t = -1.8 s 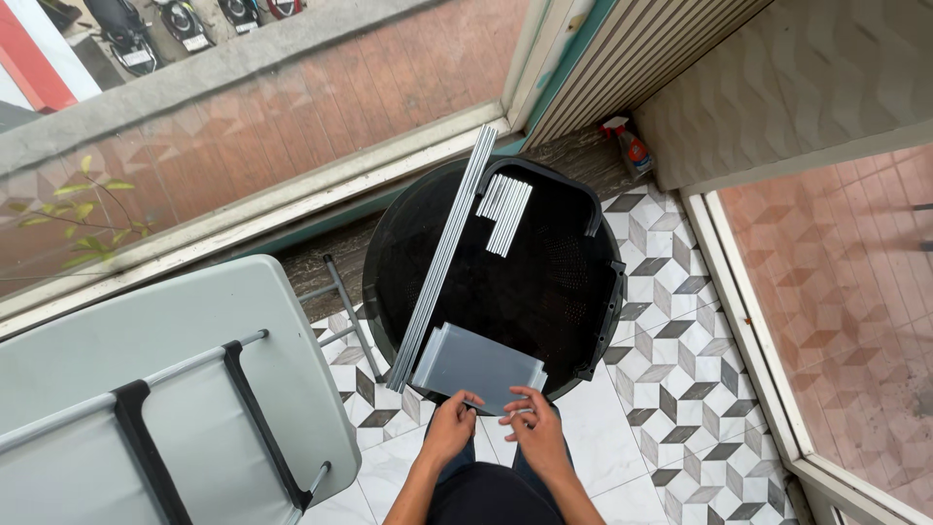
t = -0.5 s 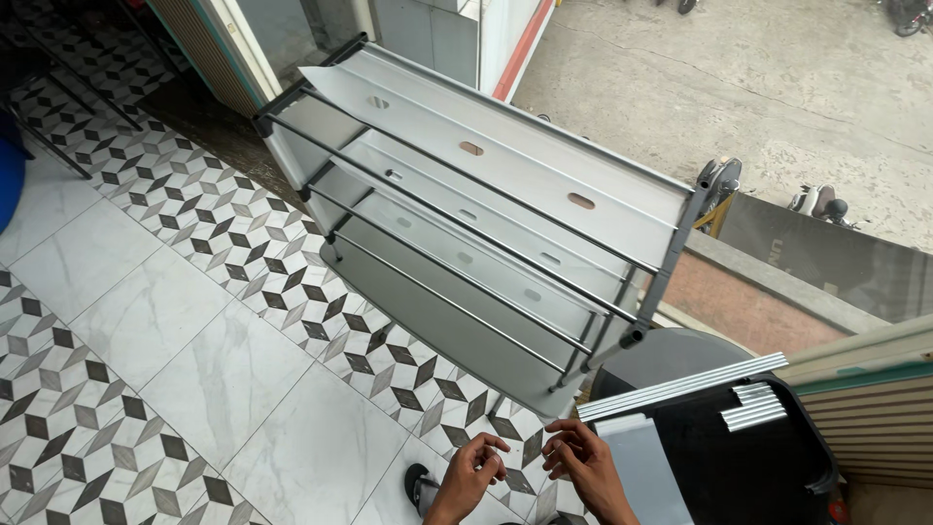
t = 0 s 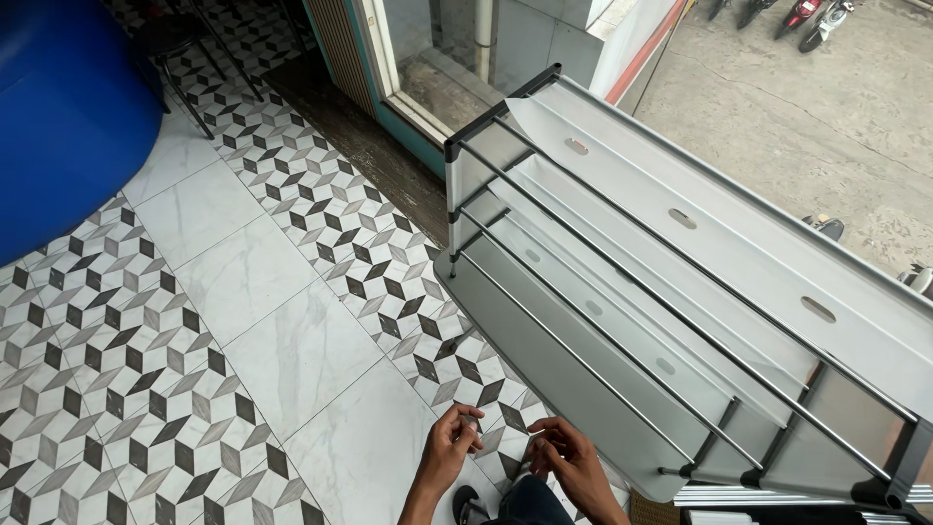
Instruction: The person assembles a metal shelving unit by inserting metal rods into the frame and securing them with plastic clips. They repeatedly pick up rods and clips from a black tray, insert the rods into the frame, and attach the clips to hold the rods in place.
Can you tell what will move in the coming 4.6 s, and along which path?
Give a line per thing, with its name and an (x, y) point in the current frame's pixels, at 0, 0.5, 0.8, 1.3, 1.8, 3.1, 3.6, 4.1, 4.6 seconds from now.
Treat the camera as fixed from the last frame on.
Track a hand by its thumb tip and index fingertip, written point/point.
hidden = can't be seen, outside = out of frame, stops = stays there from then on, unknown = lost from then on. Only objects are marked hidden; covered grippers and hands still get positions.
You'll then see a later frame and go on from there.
translucent shelf tier with metal rods and black end brackets: (671, 241) (671, 241) (671, 241) (671, 241) (671, 241) (653, 192) (645, 176) (634, 146) (638, 133)
left hand: (475, 424)/(483, 420) (452, 306)/(459, 300) (469, 230)/(466, 216) (473, 190)/(482, 174) (459, 164)/(467, 155) (480, 164)/(470, 167) (476, 167)/(463, 172) (477, 172)/(465, 168) (508, 103)/(516, 111)
right hand: (541, 437)/(530, 431) (507, 313)/(500, 315) (504, 264)/(496, 261) (506, 206)/(499, 188) (471, 160)/(482, 150) (466, 147)/(471, 174) (479, 128)/(480, 159) (473, 111)/(487, 134) (560, 64)/(578, 83)

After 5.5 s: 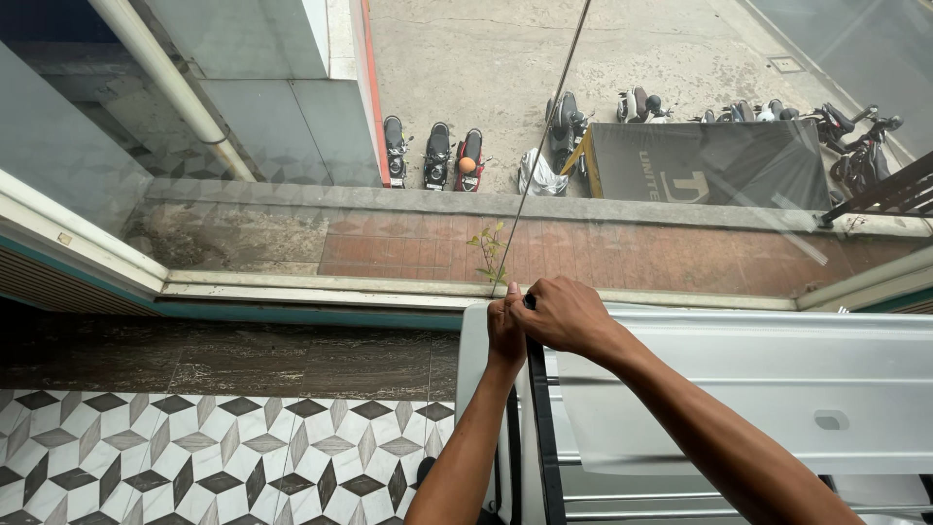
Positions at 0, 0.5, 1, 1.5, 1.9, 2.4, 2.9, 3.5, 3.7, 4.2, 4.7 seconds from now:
translucent shelf tier with metal rods and black end brackets: (824, 430) (811, 412) (809, 410) (808, 408) (803, 414) (813, 426) (820, 427) (827, 431) (835, 427) (804, 443) (804, 443)
left hand: (509, 286)/(514, 325) (509, 283)/(511, 322) (507, 283)/(512, 323) (508, 283)/(514, 322) (507, 299)/(525, 310) (518, 317)/(529, 312) (515, 318)/(524, 308) (517, 316)/(527, 308) (515, 313)/(524, 311) (509, 320)/(519, 292) outside
right hand: (510, 297)/(545, 329) (504, 286)/(546, 324) (503, 286)/(544, 325) (503, 284)/(542, 327) (506, 295)/(546, 326) (505, 304)/(542, 325) (508, 303)/(544, 331) (510, 301)/(545, 327) (518, 295)/(552, 324) (550, 302)/(567, 295) outside

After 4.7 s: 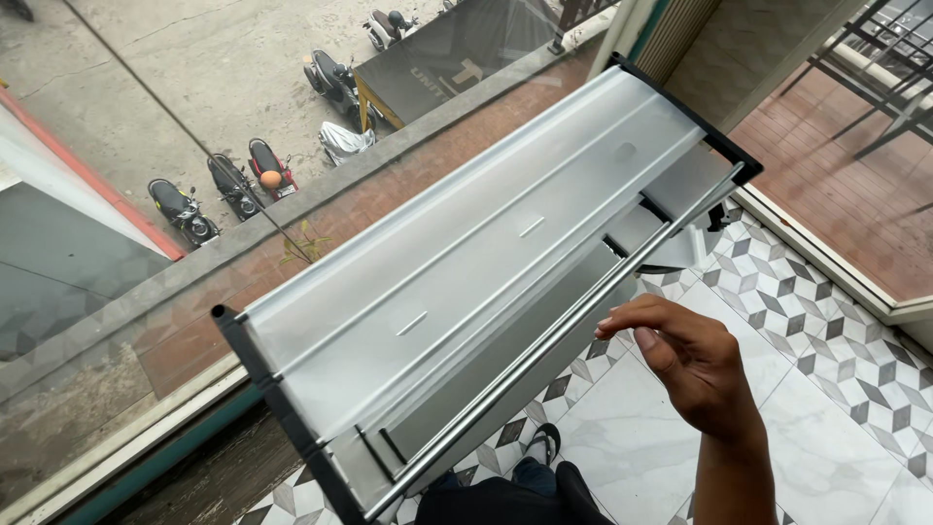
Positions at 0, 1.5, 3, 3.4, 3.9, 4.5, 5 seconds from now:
translucent shelf tier with metal rods and black end brackets: (536, 245) (536, 245) (592, 254) (655, 251) (651, 219) (676, 195) (617, 215)
left hand: (429, 502)/(457, 469) (874, 190)/(863, 167) (843, 162)/(818, 191) (883, 137)/(849, 168) (871, 134)/(824, 160) (722, 37)/(693, 35) (676, 56)/(654, 60)
right hand: (640, 328)/(610, 324) (785, 218)/(786, 199) (734, 223)/(743, 223) (754, 216)/(755, 216) (793, 198)/(777, 192) (685, 74)/(652, 72) (647, 86)/(629, 99)

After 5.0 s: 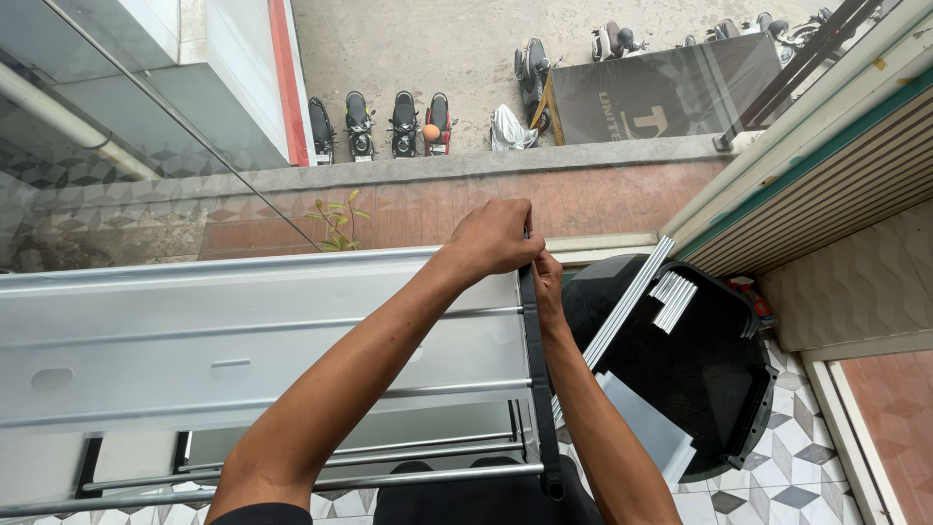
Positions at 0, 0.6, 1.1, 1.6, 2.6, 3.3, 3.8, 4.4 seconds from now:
left hand: (533, 243)/(518, 234) (528, 238)/(501, 261) (523, 236)/(499, 265) (521, 235)/(498, 263) stops

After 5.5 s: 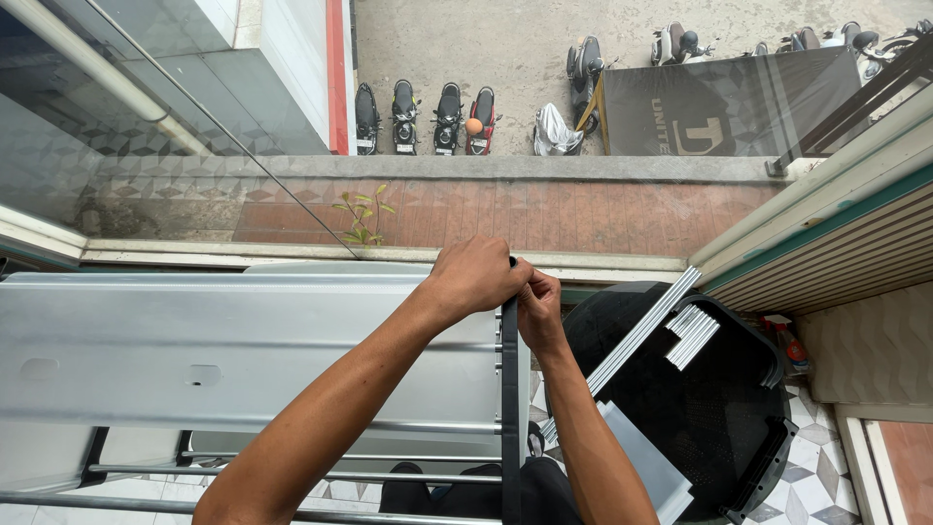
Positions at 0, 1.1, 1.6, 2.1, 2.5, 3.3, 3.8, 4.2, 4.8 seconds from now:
translucent shelf tier with metal rods and black end brackets: (203, 389) (188, 401) (225, 407) (257, 399) (245, 397) (268, 387) (273, 445) (278, 468) (285, 393)
left hand: (521, 266)/(497, 292) (530, 252)/(499, 275) (544, 252)/(515, 269) (181, 432)/(173, 411) (104, 505)/(98, 465) (180, 431)/(190, 392) outside outside outside
right hand: (519, 281)/(504, 281) (534, 264)/(511, 259) (538, 373)/(516, 351) (564, 370)/(544, 338) (612, 401)/(599, 359) outside outside outside outside

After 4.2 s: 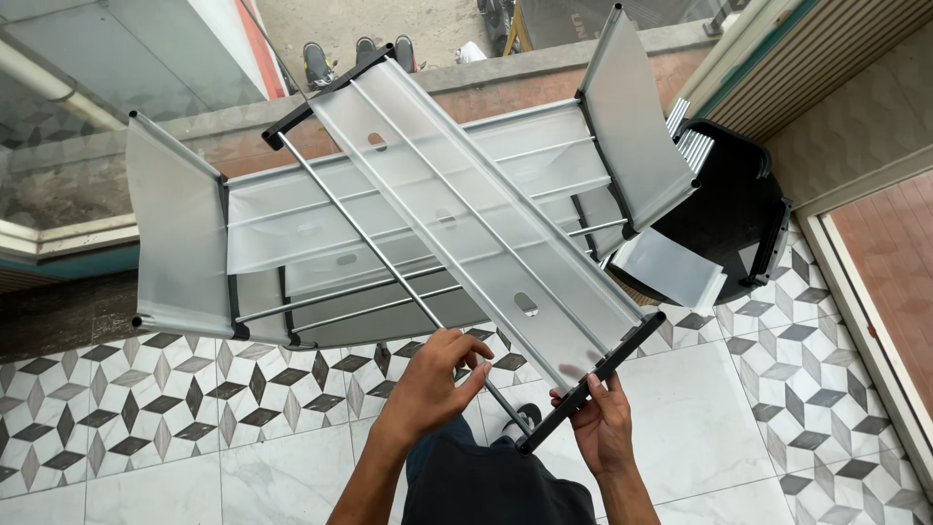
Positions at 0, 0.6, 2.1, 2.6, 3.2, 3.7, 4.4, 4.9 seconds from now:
translucent shelf tier with metal rods and black end brackets: (437, 226) (410, 185) (419, 188) (419, 186) (418, 188) (415, 187) (401, 188) (400, 185)
left hand: (486, 369)/(483, 360) (468, 378)/(488, 363) (496, 378)/(499, 372) (497, 378)/(493, 374) (494, 377)/(490, 370) (509, 354)/(527, 348) (570, 250)/(588, 250) (579, 262)/(582, 258)
right hand: (595, 376)/(588, 359) (531, 370)/(546, 347) (535, 380)/(527, 357) (534, 377)/(525, 355) (535, 381)/(524, 359) (524, 378)/(513, 360) (525, 361)/(504, 357) (555, 331)/(531, 330)

